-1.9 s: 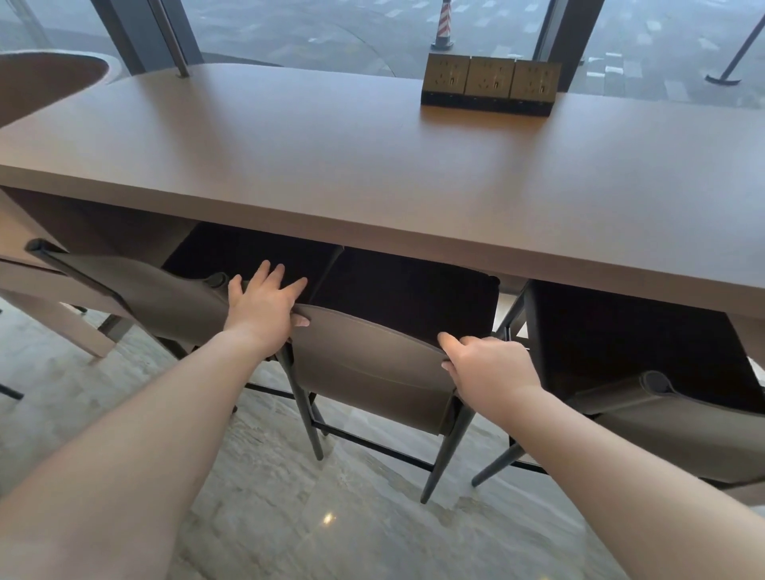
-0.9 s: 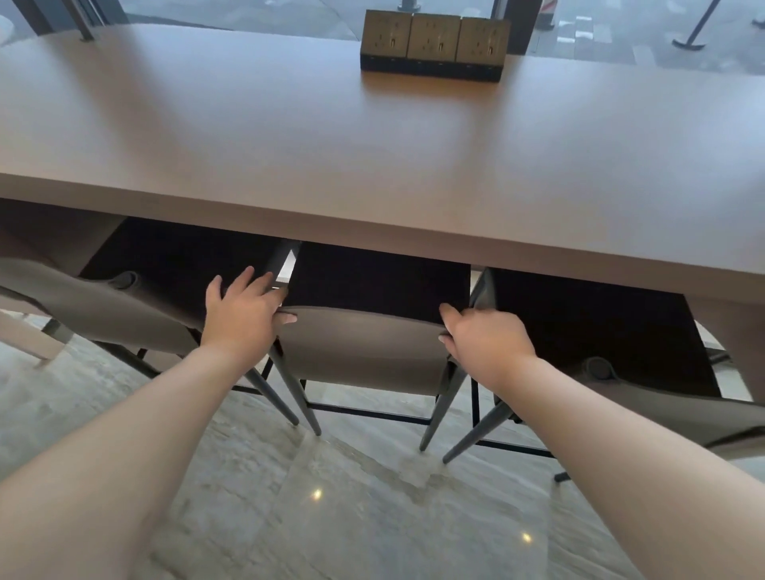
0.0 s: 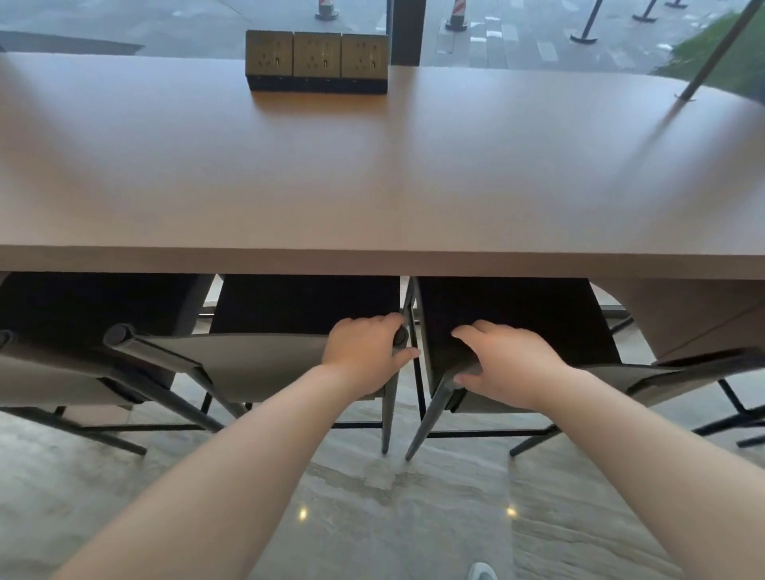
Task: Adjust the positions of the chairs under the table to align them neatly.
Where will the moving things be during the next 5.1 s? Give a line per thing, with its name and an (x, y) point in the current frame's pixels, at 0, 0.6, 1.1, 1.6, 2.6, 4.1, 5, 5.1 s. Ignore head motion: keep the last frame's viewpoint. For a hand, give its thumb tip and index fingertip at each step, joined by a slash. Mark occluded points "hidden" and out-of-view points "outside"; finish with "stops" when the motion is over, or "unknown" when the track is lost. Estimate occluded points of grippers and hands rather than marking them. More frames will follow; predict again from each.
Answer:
dark bar chair with grey-brown backrest: (293, 349) (299, 348) (298, 348) (301, 348) (304, 347) (304, 347) (196, 354) (176, 352)
dark bar chair with grey-brown backrest: (532, 359) (540, 366) (541, 365) (541, 364) (150, 354) stops
left hand: (418, 346)/(398, 320) (409, 353)/(407, 302) (410, 351)/(407, 307) (408, 350)/(409, 292) (321, 315)/(329, 300) outside (20, 348)/(28, 320) (23, 345)/(31, 317)
right hand: (453, 372)/(448, 324) (463, 371)/(452, 334) (454, 359)/(453, 327) (443, 354)/(440, 311) (375, 339)/(379, 305) (68, 314)/(80, 301) (138, 352)/(125, 320) (132, 352)/(122, 321)

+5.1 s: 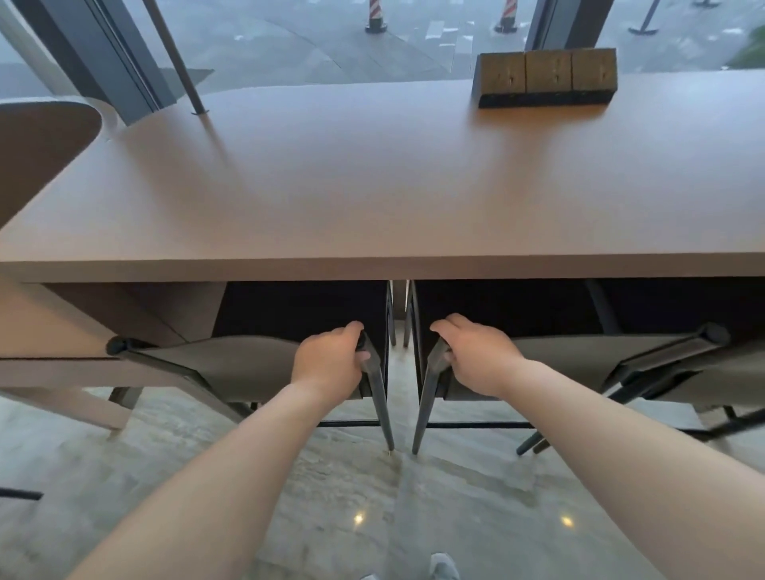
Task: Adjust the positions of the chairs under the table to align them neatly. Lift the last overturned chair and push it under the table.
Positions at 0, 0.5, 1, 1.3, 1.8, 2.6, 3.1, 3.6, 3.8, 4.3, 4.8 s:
left hand: (366, 345)/(358, 320) (377, 350)/(364, 312) (277, 302)/(299, 294) (90, 340)/(145, 318) outside outside outside unknown
right hand: (454, 350)/(432, 322) (434, 349)/(426, 322) (373, 294)/(367, 291) (264, 285)/(253, 285) outside outside outside outside outside outside outside

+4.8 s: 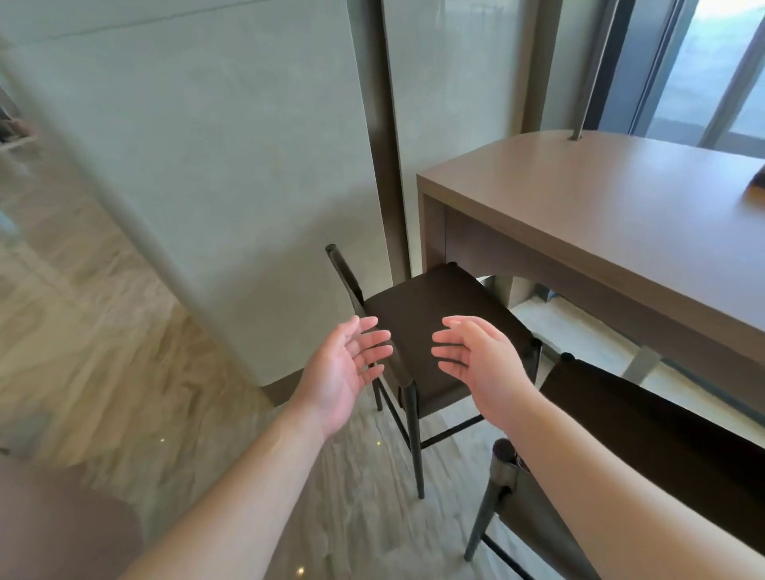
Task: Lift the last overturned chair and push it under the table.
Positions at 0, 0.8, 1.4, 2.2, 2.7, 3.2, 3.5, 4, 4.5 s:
dark bar chair with brown seat: (424, 335) (424, 335) (424, 335) (424, 331) (428, 329) (441, 319) stops
left hand: (356, 322)/(378, 323) (374, 233)/(392, 240) (354, 239)/(361, 244) (352, 270)/(371, 253) (359, 262)/(374, 247) (372, 250)/(395, 227) (380, 243)/(400, 223) (378, 242)/(400, 225) (382, 240)/(400, 232)
right hand: (453, 327)/(441, 321) (428, 267)/(423, 259) (378, 288)/(382, 286) (371, 326)/(378, 329) (377, 325)/(397, 319) (383, 315)/(400, 307) (400, 306)/(416, 296) (395, 301)/(400, 302) (402, 291)/(408, 295)

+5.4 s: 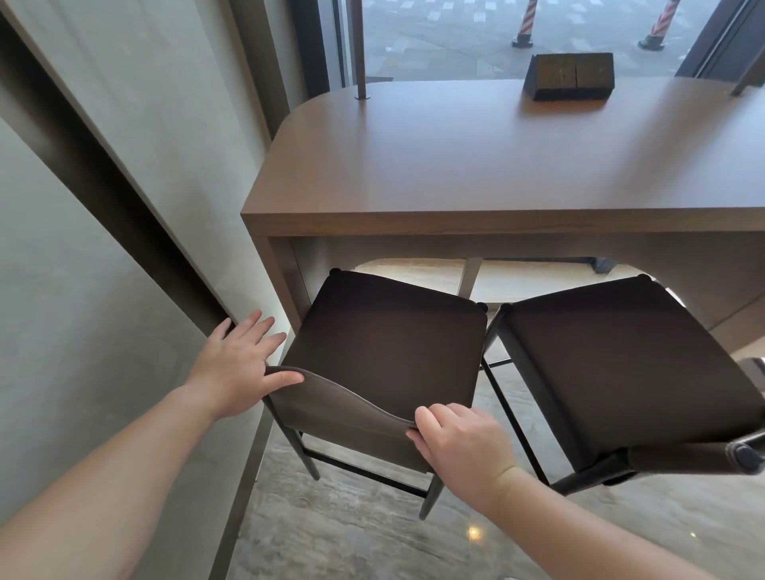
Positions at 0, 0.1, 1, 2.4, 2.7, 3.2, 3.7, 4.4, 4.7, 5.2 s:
dark bar chair with brown seat: (377, 368) (376, 369) (400, 340) (417, 332) (416, 330) (409, 336) stops
left hand: (300, 369)/(281, 330) (298, 371)/(279, 332) (351, 327)/(322, 302) (383, 316)/(352, 289) (385, 315)/(355, 282) (477, 334)/(468, 305) (645, 380)/(634, 354) outside outside/(722, 393) outside/(742, 421)
right hand: (414, 424)/(435, 435) (419, 431)/(434, 440) (464, 338)/(496, 335) (482, 343)/(498, 317) (478, 340)/(493, 309) (520, 354)/(528, 318) (710, 371)/(697, 354) outside outside outside

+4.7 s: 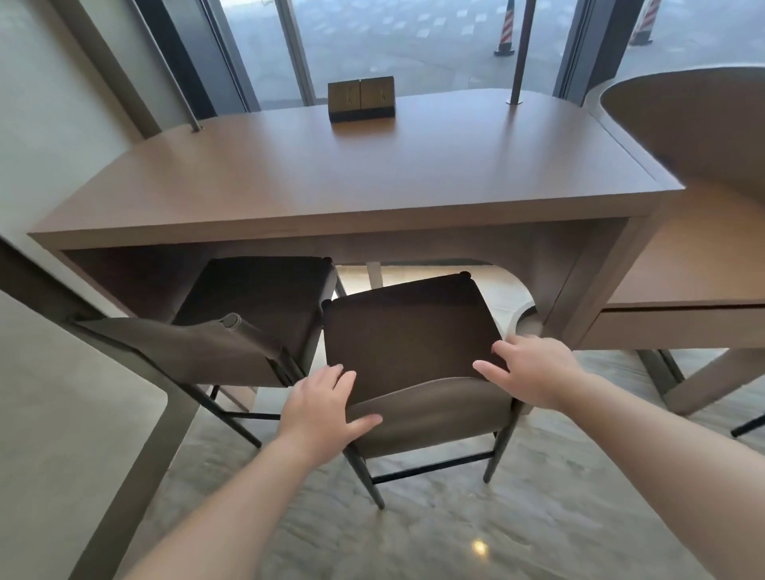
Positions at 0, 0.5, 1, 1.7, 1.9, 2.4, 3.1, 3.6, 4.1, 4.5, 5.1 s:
dark bar chair with brown seat: (418, 371) (420, 370) (445, 357) (441, 346) (440, 346) (430, 350) (417, 337) (424, 331) (425, 329) (427, 327) (430, 324)
left hand: (379, 413)/(350, 366) (381, 404)/(356, 388) (397, 363)/(379, 323) (388, 338)/(376, 302) (386, 340)/(373, 305) (374, 352)/(354, 321) (370, 348)/(348, 318) (381, 335)/(358, 304) (380, 329)/(360, 311) (383, 323)/(362, 290) (313, 330)/(306, 292)
right hand: (477, 358)/(498, 356) (484, 380)/(502, 360) (503, 374)/(526, 366) (483, 359)/(504, 350) (484, 360)/(503, 352) (481, 369)/(501, 361) (470, 338)/(486, 331) (480, 328)/(497, 324) (481, 325)/(503, 323) (480, 323)/(492, 310) (379, 350)/(376, 312)

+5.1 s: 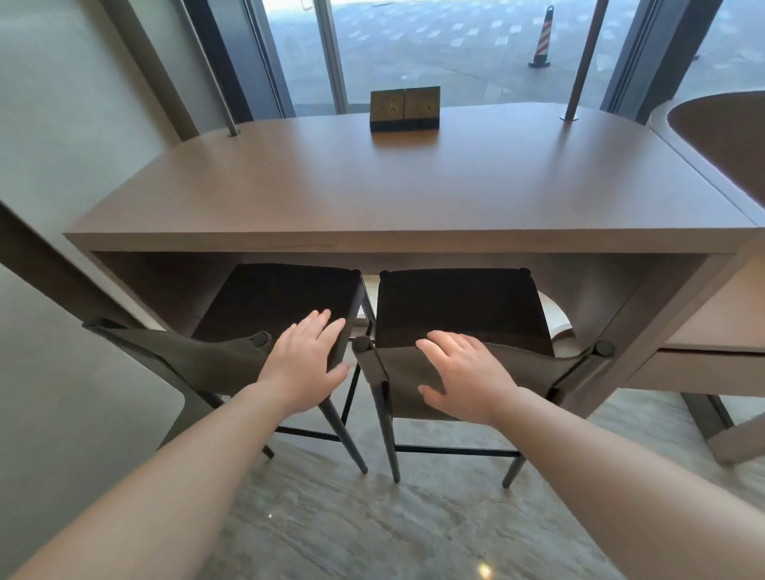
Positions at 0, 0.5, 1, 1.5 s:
left hand: (347, 358)/(342, 315) (277, 357)/(286, 316) (273, 352)/(290, 327) (277, 353)/(290, 330)
right hand: (419, 386)/(416, 342) (336, 371)/(337, 329) (362, 374)/(345, 339) (355, 359)/(337, 325)

